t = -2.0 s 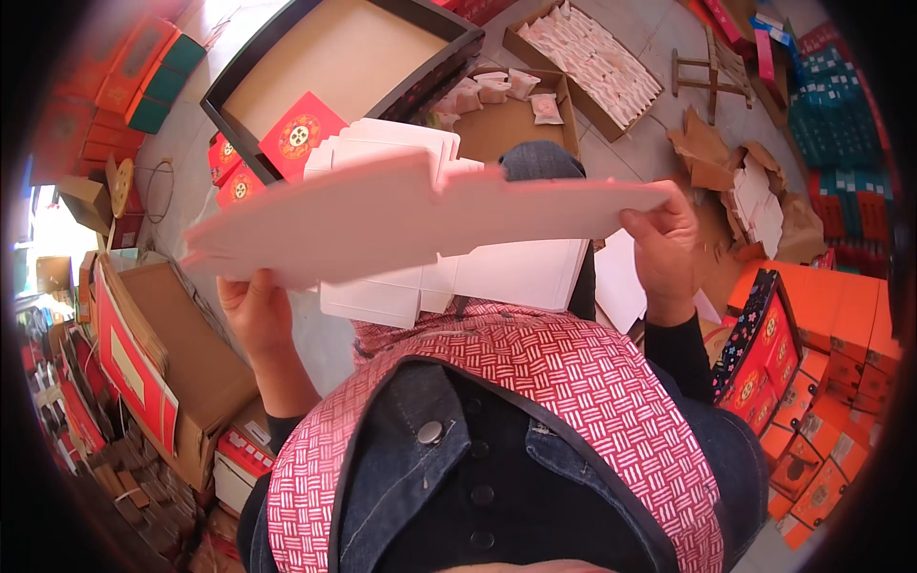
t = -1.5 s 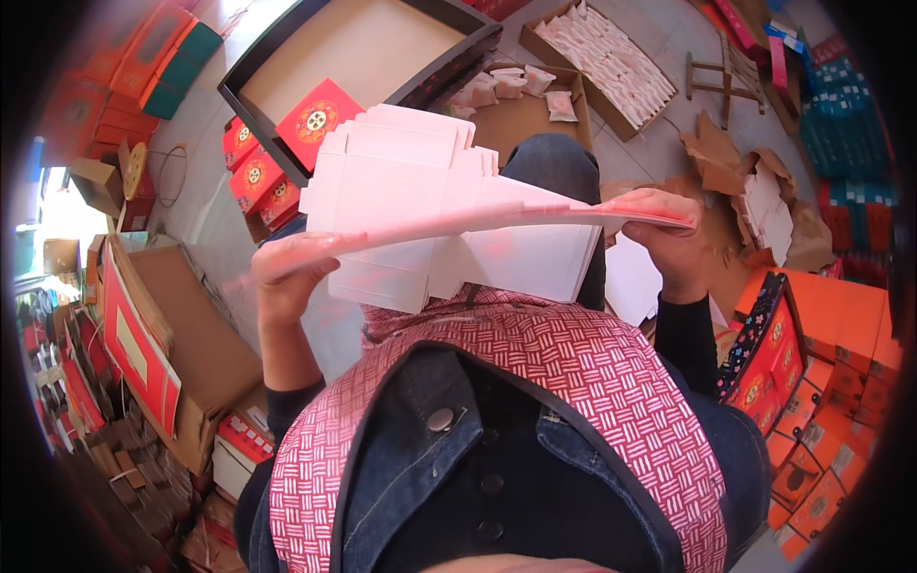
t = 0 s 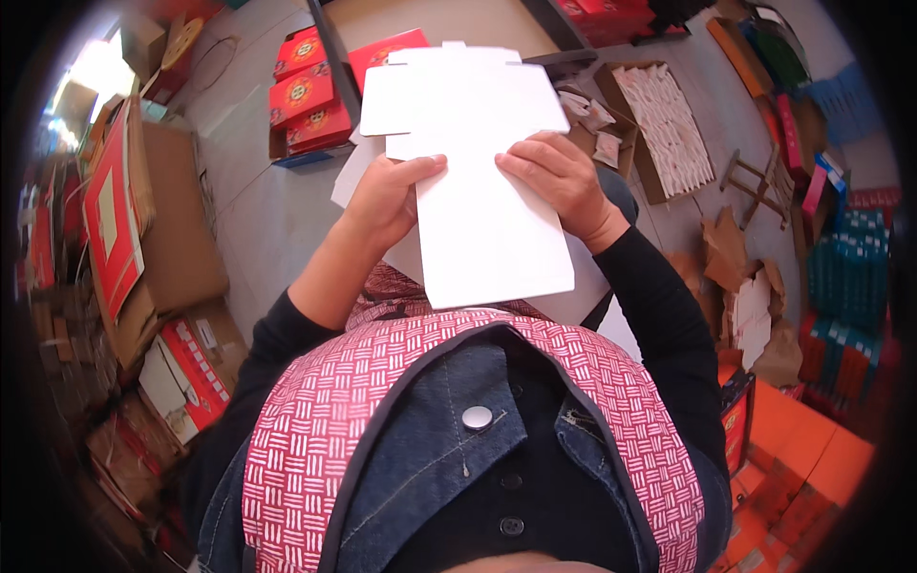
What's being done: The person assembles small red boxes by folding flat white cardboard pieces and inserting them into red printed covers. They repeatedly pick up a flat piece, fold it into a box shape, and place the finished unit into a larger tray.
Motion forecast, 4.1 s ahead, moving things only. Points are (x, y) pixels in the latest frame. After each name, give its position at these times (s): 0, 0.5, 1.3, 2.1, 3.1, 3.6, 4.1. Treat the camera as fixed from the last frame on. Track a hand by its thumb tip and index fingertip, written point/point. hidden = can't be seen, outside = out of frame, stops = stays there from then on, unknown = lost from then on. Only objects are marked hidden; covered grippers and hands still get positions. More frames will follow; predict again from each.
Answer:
red and white folding carton: (473, 165) (438, 191) (432, 184) (446, 197) (449, 209) stops
stack of flat white carton blanks: (473, 165) (438, 191) (432, 184) (446, 197) (449, 209) stops
left hand: (438, 158)/(445, 147) (403, 216)/(407, 199) (404, 239)/(397, 228) (405, 234)/(411, 219) (414, 246)/(402, 238) stops
right hand: (522, 179)/(509, 159) (487, 213)/(471, 197) (486, 218)/(467, 207) (496, 220)/(486, 207) (476, 118)/(481, 83) (474, 107)/(479, 87) (469, 105)/(456, 86)

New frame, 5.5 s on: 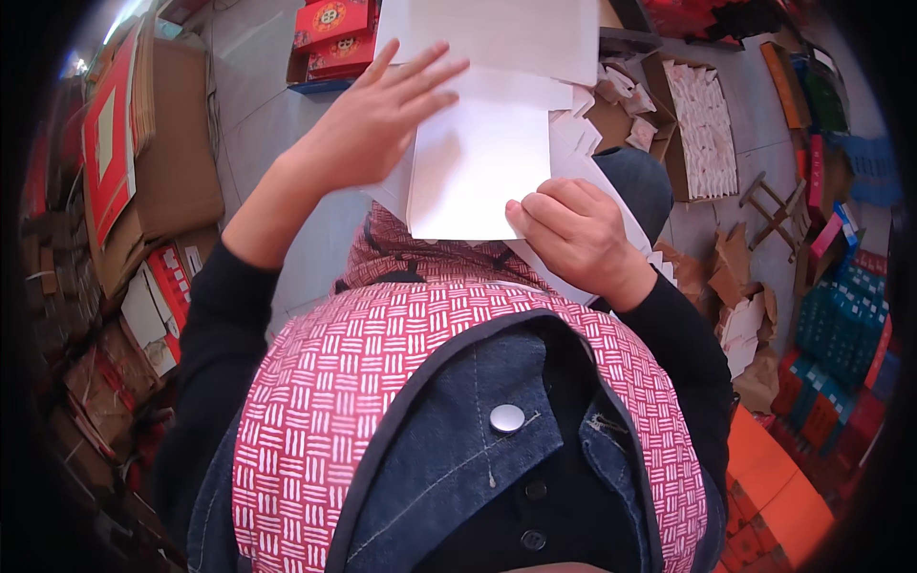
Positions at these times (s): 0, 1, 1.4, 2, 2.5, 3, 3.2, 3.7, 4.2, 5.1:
red and white folding carton: (484, 100) (485, 101) (477, 99) (465, 92) (467, 79) (473, 81) (470, 80) (468, 112) (470, 111) (584, 73)
stack of flat white carton blanks: (484, 100) (485, 100) (477, 99) (465, 92) (467, 79) (474, 81) (471, 80) (468, 111) (471, 110) (447, 62)
left hand: (418, 118)/(444, 96) (436, 141)/(458, 150) (432, 146)/(449, 159) (439, 206)/(450, 194) (449, 196)/(442, 184) (426, 189)/(418, 183) (425, 195)/(416, 189) (424, 259)/(472, 169) (432, 257)/(471, 155) (598, 166)/(655, 135)
right hand: (527, 218)/(527, 212) (602, 154)/(560, 115) (514, 238)/(515, 214) (516, 219)/(514, 202) (507, 190)/(508, 182) (510, 186)/(510, 180) (507, 197)/(512, 188) (552, 359)/(516, 320) (517, 248)/(512, 237) (597, 140)/(643, 92)

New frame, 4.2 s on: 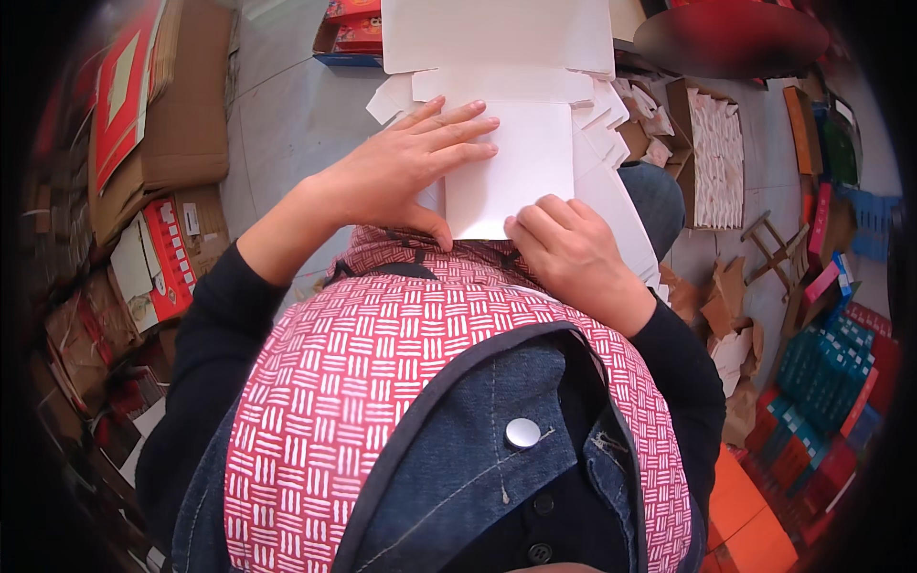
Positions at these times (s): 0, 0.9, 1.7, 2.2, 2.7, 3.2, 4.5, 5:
red and white folding carton: (504, 103) (628, 85) (617, 38) (580, 96) (554, 181) (603, 211) (580, 208) (575, 214)
stack of flat white carton blanks: (504, 103) (483, 74) stops
left hand: (442, 244)/(499, 147) (630, 176)/(689, 156) (582, 154)/(577, 55) outside (424, 175)/(486, 101) (596, 193)/(612, 160) (567, 203)/(571, 142) (574, 189)/(571, 166)
right hand: (529, 248)/(527, 235) (630, 151)/(677, 114) (680, 121)/(683, 103) (820, 96)/(783, 48) (683, 132)/(671, 122) (686, 169)/(676, 163) (628, 184)/(609, 152) (622, 180)/(604, 150)

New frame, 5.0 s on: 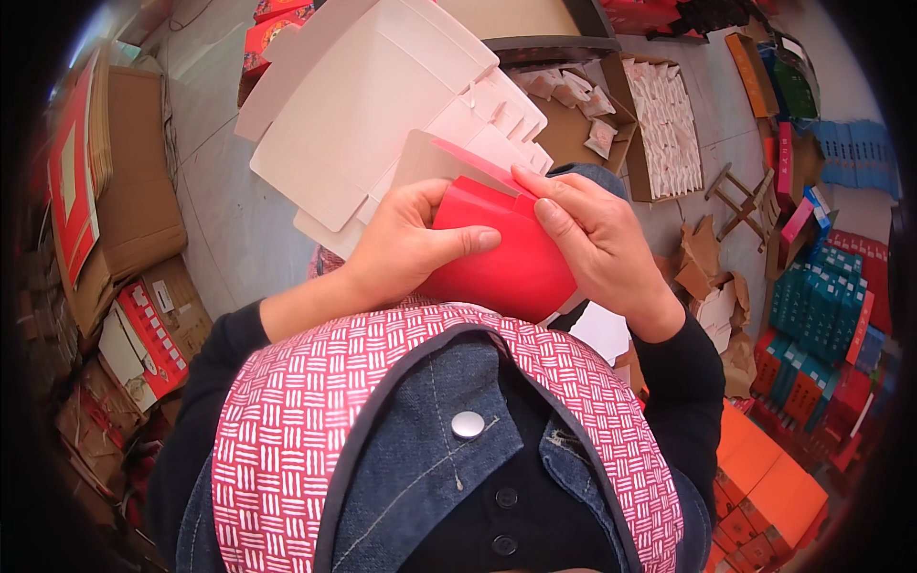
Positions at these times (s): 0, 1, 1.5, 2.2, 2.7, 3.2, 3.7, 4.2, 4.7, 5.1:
red and white folding carton: (502, 251) (496, 248) (489, 245) (493, 249) (515, 166) (485, 209) (497, 231) (499, 234) (492, 237) (491, 224)
left hand: (494, 228)/(492, 198) (492, 215)/(502, 209) (484, 204)/(496, 197) (486, 215)/(498, 204) (416, 85)/(349, 13) (452, 139)/(467, 105) (455, 148)/(484, 140) (463, 169)/(465, 122) (470, 172)/(478, 137) (454, 158)/(451, 139)
right hand: (545, 206)/(523, 174) (545, 200)/(525, 174) (551, 220)/(523, 174) (566, 267)/(521, 218) (600, 185)/(614, 110) (566, 178)/(550, 154) (603, 124)/(583, 130) (511, 166)/(493, 133) (511, 174)/(489, 145) (587, 177)/(566, 156)

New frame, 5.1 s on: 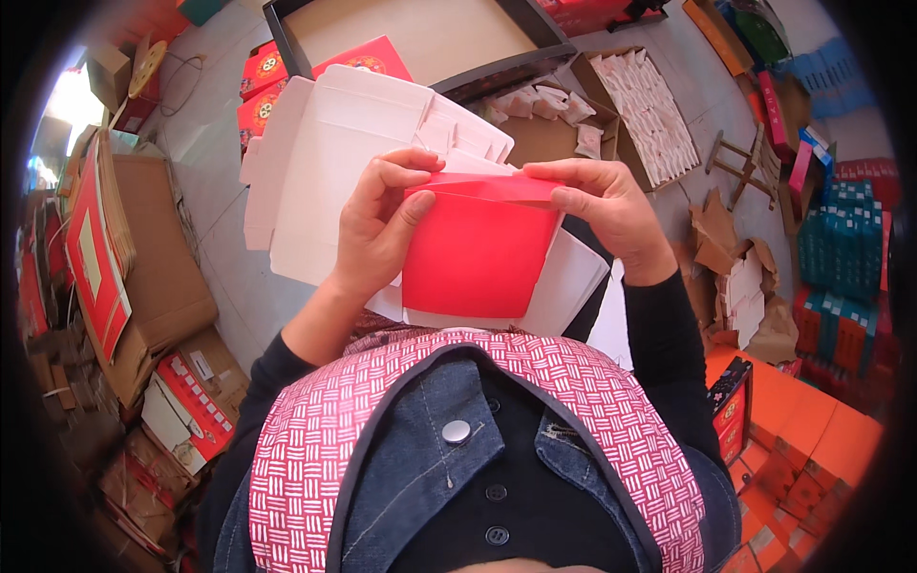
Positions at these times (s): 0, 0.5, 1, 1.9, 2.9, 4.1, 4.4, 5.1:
red and white folding carton: (477, 249) (482, 255) (490, 267) (486, 269) (460, 260) (422, 155) (419, 162) (475, 135)
small white sachet: hidden hidden hidden hidden hidden (543, 97) (511, 117) (581, 122)
left hand: (431, 197)/(424, 182) (467, 213)/(462, 200) (518, 206)/(519, 201) (510, 206)/(508, 200) (447, 230)/(443, 206) (378, 183)/(371, 161) (385, 185)/(365, 161) (432, 184)/(434, 140)
right hand: (555, 184)/(533, 170) (526, 183)/(519, 172) (548, 183)/(532, 169) (539, 211)/(530, 180) (525, 234)/(520, 214) (521, 107)/(521, 99) (509, 121)/(517, 122) (589, 111)/(589, 87)

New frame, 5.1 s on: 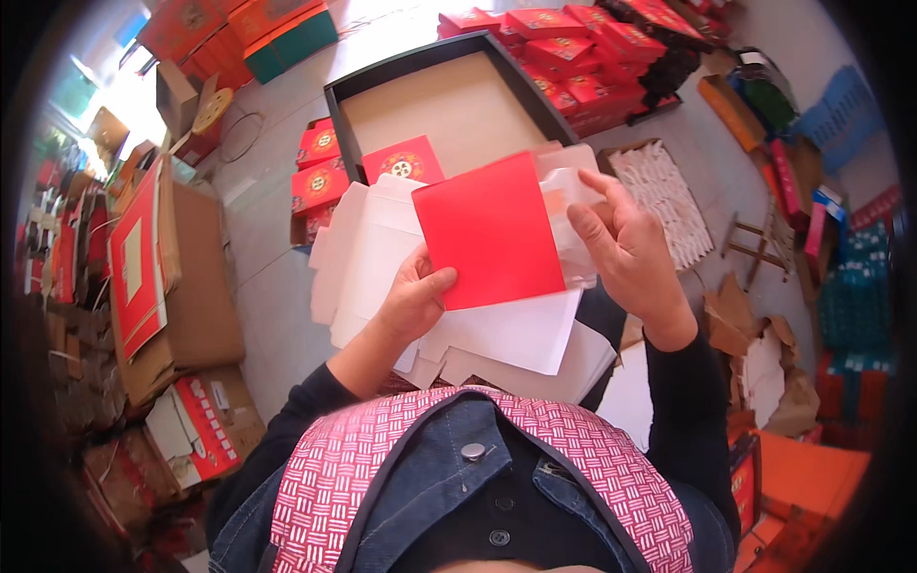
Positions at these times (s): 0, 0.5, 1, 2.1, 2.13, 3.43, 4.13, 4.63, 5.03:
red and white folding carton: (490, 232) (516, 309) (488, 357) (485, 347) (489, 349) (489, 353) stops
left hand: (451, 269)/(458, 233) (400, 304)/(412, 255) (454, 297)/(480, 306) (465, 312)/(468, 285) (470, 315)/(472, 289) (469, 315)/(460, 297) (465, 329)/(463, 307) (468, 324)/(470, 309) (440, 301)/(468, 300)
right hand: (574, 213)/(581, 191) (557, 313)/(607, 256) (548, 331)/(549, 316) (511, 308)/(487, 283) (512, 307)/(488, 282) (549, 318)/(548, 312) (555, 327)/(554, 321) stops

